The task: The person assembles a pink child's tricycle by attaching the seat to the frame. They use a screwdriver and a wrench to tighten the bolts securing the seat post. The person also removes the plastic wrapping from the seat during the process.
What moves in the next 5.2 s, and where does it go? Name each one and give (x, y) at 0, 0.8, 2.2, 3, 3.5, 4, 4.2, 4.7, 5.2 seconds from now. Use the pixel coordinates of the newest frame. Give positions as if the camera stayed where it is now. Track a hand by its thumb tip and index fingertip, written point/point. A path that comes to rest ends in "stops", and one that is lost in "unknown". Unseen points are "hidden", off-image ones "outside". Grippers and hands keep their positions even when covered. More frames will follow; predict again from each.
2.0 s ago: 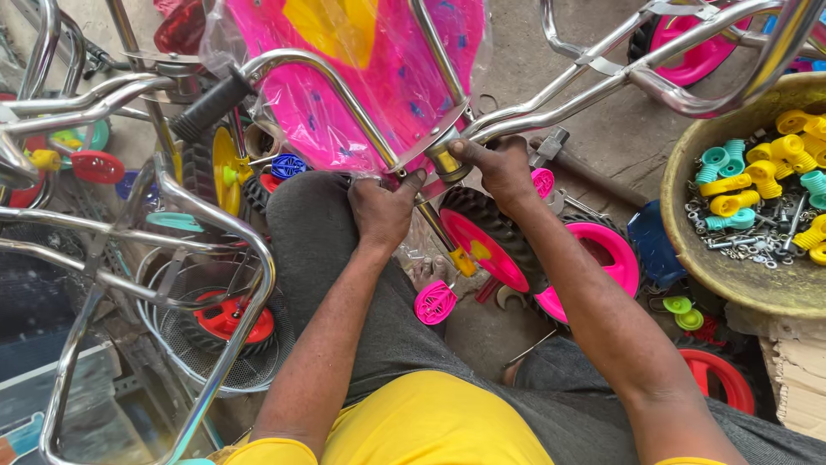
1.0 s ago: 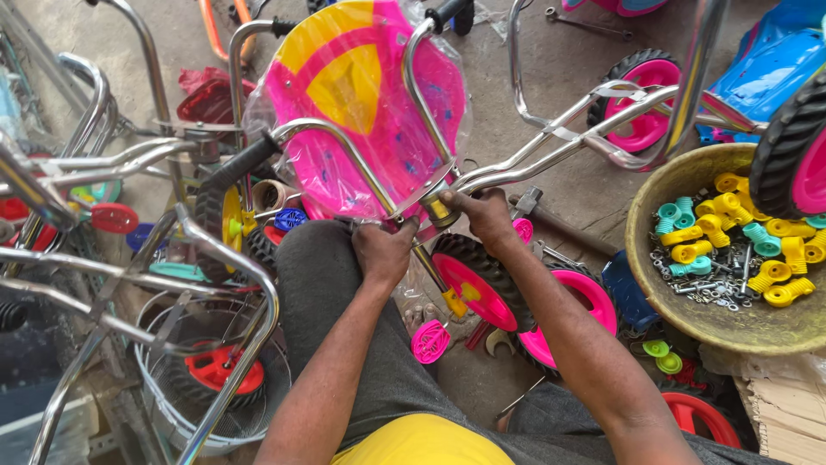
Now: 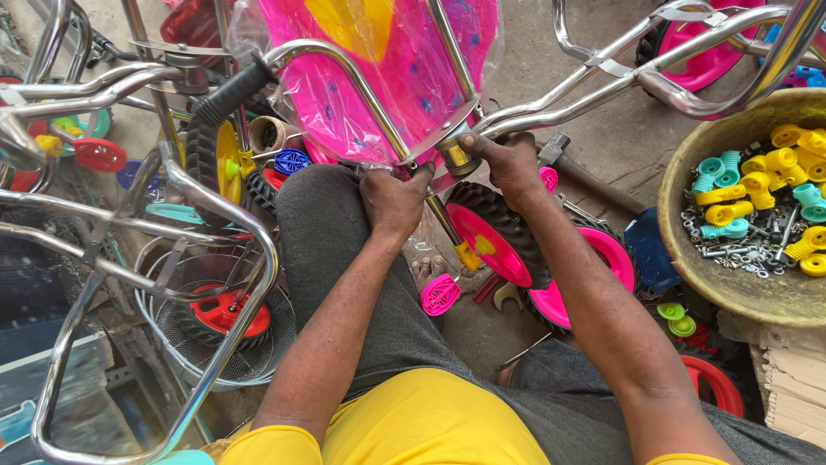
pink tricycle with chrome frame: (453, 145) (457, 141) (578, 54) (578, 36) (598, 56) (606, 107) (615, 123) (626, 126) (618, 119)
left hand: (431, 166)/(417, 185) (430, 167)/(418, 164) (533, 101)/(499, 75) (558, 113)/(522, 96) (624, 192)/(596, 168) (596, 256)/(581, 213) (580, 265)/(597, 227) (584, 269)/(608, 241) (487, 179)/(499, 188)
right hand: (466, 139)/(478, 135) (469, 134)/(478, 139) (642, 18)/(572, 11) outside/(560, 26) (640, 2)/(599, 23) (625, 125)/(604, 125) (657, 168)/(645, 162) (629, 238)/(618, 249) (632, 200)/(622, 207)

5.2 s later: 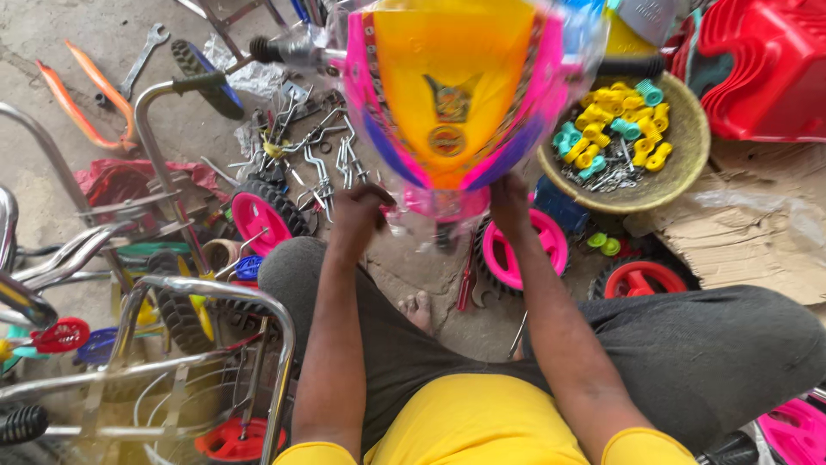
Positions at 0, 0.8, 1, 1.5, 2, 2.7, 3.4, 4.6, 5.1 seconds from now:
pink tricycle with chrome frame: (445, 123) (453, 114) (453, 116) (468, 84) (485, 117) (496, 109) (510, 74) (532, 59) (512, 62)
left hand: (380, 198)/(392, 200) (442, 188)/(438, 180) (457, 196)/(454, 181) (428, 138)/(436, 126) (476, 139)/(480, 124) (508, 111)/(523, 98) (534, 92)/(552, 82) (530, 83)/(550, 72) (520, 87)/(538, 77)
right hand: (490, 172)/(489, 182) (505, 151)/(500, 141) (518, 148)/(518, 141) (523, 172)/(528, 165) (475, 162)/(515, 135) (521, 132)/(535, 121) (626, 66)/(633, 59) (579, 85)/(595, 75) (552, 97)/(569, 77)

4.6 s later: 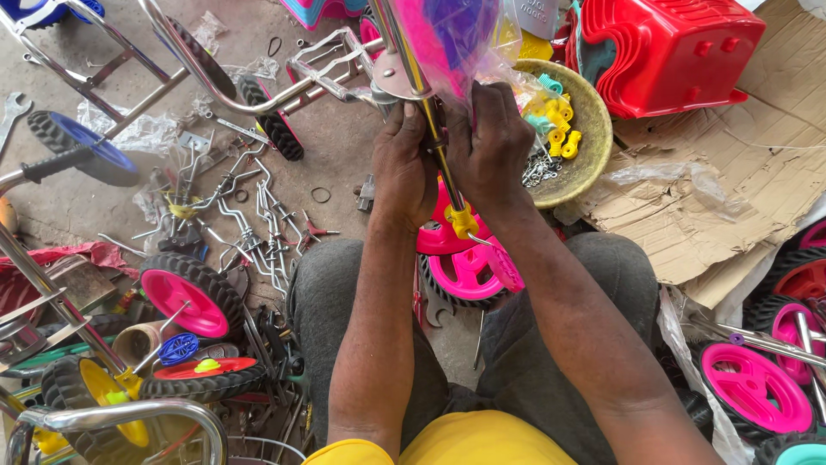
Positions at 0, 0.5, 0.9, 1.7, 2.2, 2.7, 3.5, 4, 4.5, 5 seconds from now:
pink tricycle with chrome frame: (403, 80) (386, 86) (375, 83) (371, 80) (373, 66) (374, 71) (378, 68) (399, 69) (428, 108) (454, 121)
left hand: (409, 103)/(427, 88) (403, 108)/(418, 95) (396, 104)/(418, 95) (424, 129)/(447, 138) (420, 110)/(445, 123) (407, 112)/(434, 117) (404, 105)/(441, 112) (428, 99)/(464, 121) (444, 137)/(467, 171) (465, 150)/(457, 201)
right hand: (453, 99)/(465, 87) (432, 114)/(442, 92) (421, 122)/(427, 98) (435, 83)/(452, 74) (448, 69)/(454, 39) (436, 77)/(440, 47) (433, 79)/(437, 61) (446, 87)/(451, 65) (468, 147)/(469, 159) (485, 156)/(482, 159)

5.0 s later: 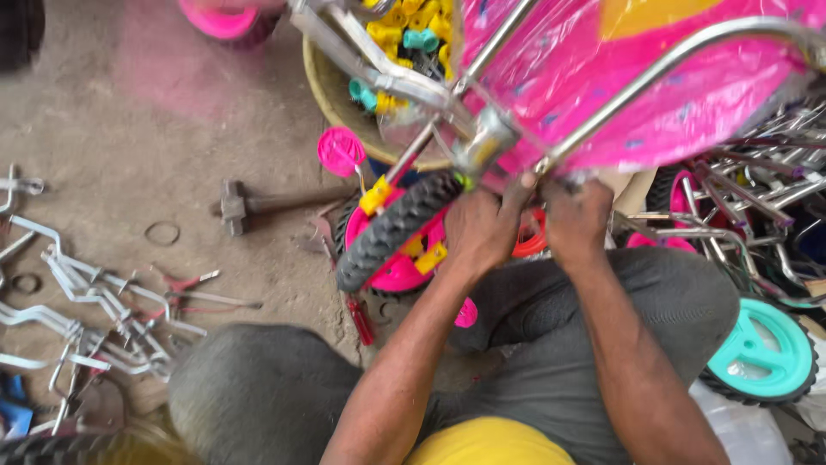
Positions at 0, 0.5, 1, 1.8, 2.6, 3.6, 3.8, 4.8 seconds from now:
pink tricycle with chrome frame: (490, 136) (479, 137) (477, 143) (495, 140) (482, 139) (460, 119) (473, 106) (483, 107)
left hand: (534, 179)/(505, 228) (520, 181)/(517, 192) (521, 185)/(518, 208) (540, 190)/(511, 230) (524, 184)/(519, 216) (484, 169)/(483, 187) (473, 154)/(484, 181) (470, 156)/(488, 165)
right hand: (543, 178)/(536, 180) (538, 171)/(539, 167) (554, 171)/(538, 174) (569, 170)/(547, 177) (559, 171)/(544, 173) (534, 162)/(548, 174) (547, 148)/(563, 135) (557, 149)/(573, 132)

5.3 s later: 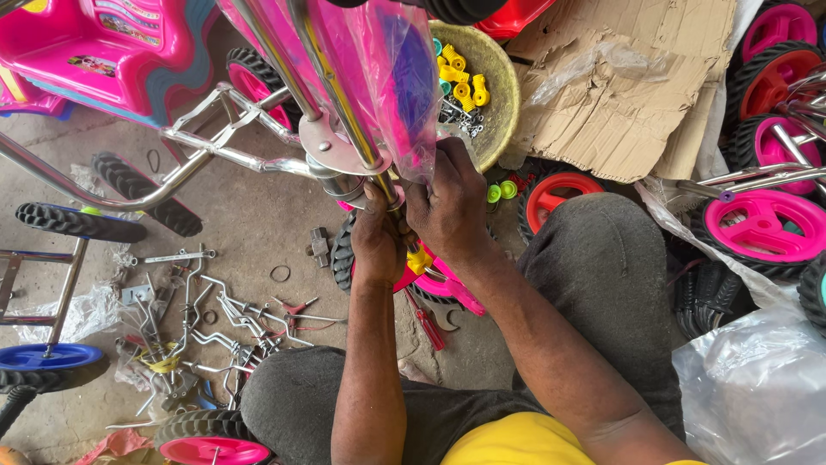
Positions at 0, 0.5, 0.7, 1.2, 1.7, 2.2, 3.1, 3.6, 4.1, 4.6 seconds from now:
pink tricycle with chrome frame: (336, 155) (337, 155) (339, 151) (352, 161) (377, 164) (365, 157) (368, 154) (399, 157) (404, 156) (408, 153)
left hand: (366, 190)/(401, 190) (364, 185)/(398, 180) (367, 182)/(403, 188) (396, 181)/(416, 186) (390, 192)/(421, 200) (390, 184)/(421, 195) (406, 174)/(427, 179) (419, 187)/(446, 205) (425, 186)/(442, 211) (425, 182)/(434, 221)
right hand: (413, 167)/(409, 149) (403, 172)/(405, 155) (405, 165)/(408, 148) (414, 164)/(423, 173) (436, 171)/(439, 178) (415, 164)/(424, 176) (418, 168)/(419, 169) (445, 182)/(444, 181) (436, 183)/(438, 180) (450, 184)/(448, 194)

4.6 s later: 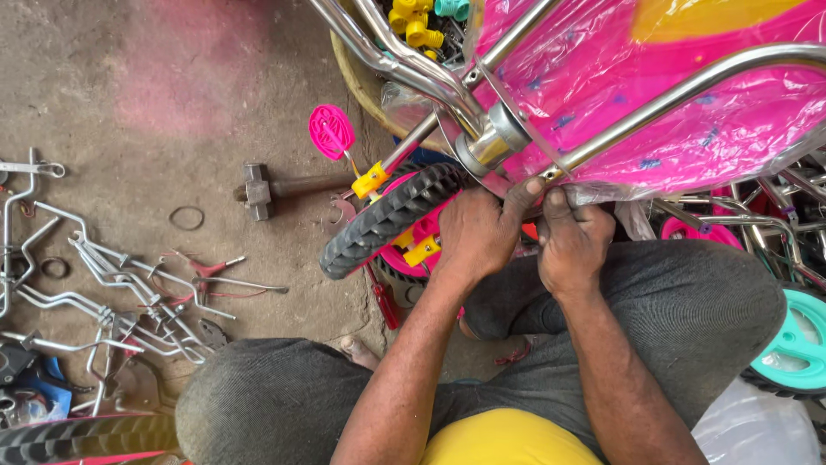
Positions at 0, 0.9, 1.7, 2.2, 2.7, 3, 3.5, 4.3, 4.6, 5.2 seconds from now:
pink tricycle with chrome frame: (501, 133) (499, 129) (488, 134) (492, 132) (485, 131) (485, 133) (483, 133) (487, 117) (468, 112) (422, 137)
left hand: (537, 182)/(506, 223) (532, 178)/(506, 224) (526, 183)/(515, 215) (529, 185)/(500, 227) (521, 180)/(498, 216) (517, 182)/(500, 213) (518, 182)/(501, 215) (525, 169)/(503, 194) (473, 166)/(459, 165) (401, 204)/(420, 199)
right hand: (554, 188)/(542, 197) (549, 182)/(540, 197) (544, 182)/(537, 204) (541, 195)/(547, 215) (546, 191)/(549, 217) (529, 192)/(525, 206) (528, 195)/(523, 189) (535, 179)/(532, 176) (487, 189)/(499, 177) (530, 203)/(519, 191)

